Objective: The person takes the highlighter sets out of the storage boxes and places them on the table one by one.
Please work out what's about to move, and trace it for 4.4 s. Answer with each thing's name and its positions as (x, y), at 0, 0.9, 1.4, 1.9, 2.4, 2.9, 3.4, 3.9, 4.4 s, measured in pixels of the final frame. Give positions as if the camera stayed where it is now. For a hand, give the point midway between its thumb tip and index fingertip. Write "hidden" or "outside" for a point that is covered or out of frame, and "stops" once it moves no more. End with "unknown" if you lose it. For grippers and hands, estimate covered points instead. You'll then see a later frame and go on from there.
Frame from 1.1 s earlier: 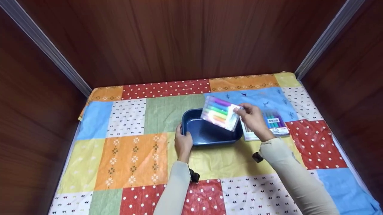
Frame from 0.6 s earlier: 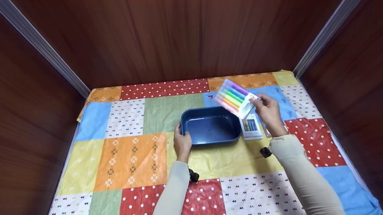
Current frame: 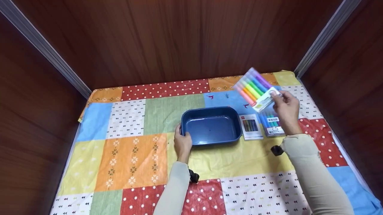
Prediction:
clear pack of rainbow neon highlighters: (257, 90) (279, 91) (289, 96) (293, 102) (297, 108) (296, 112) (296, 116) stops
right hand: (274, 91) (297, 94) (306, 99) unknown

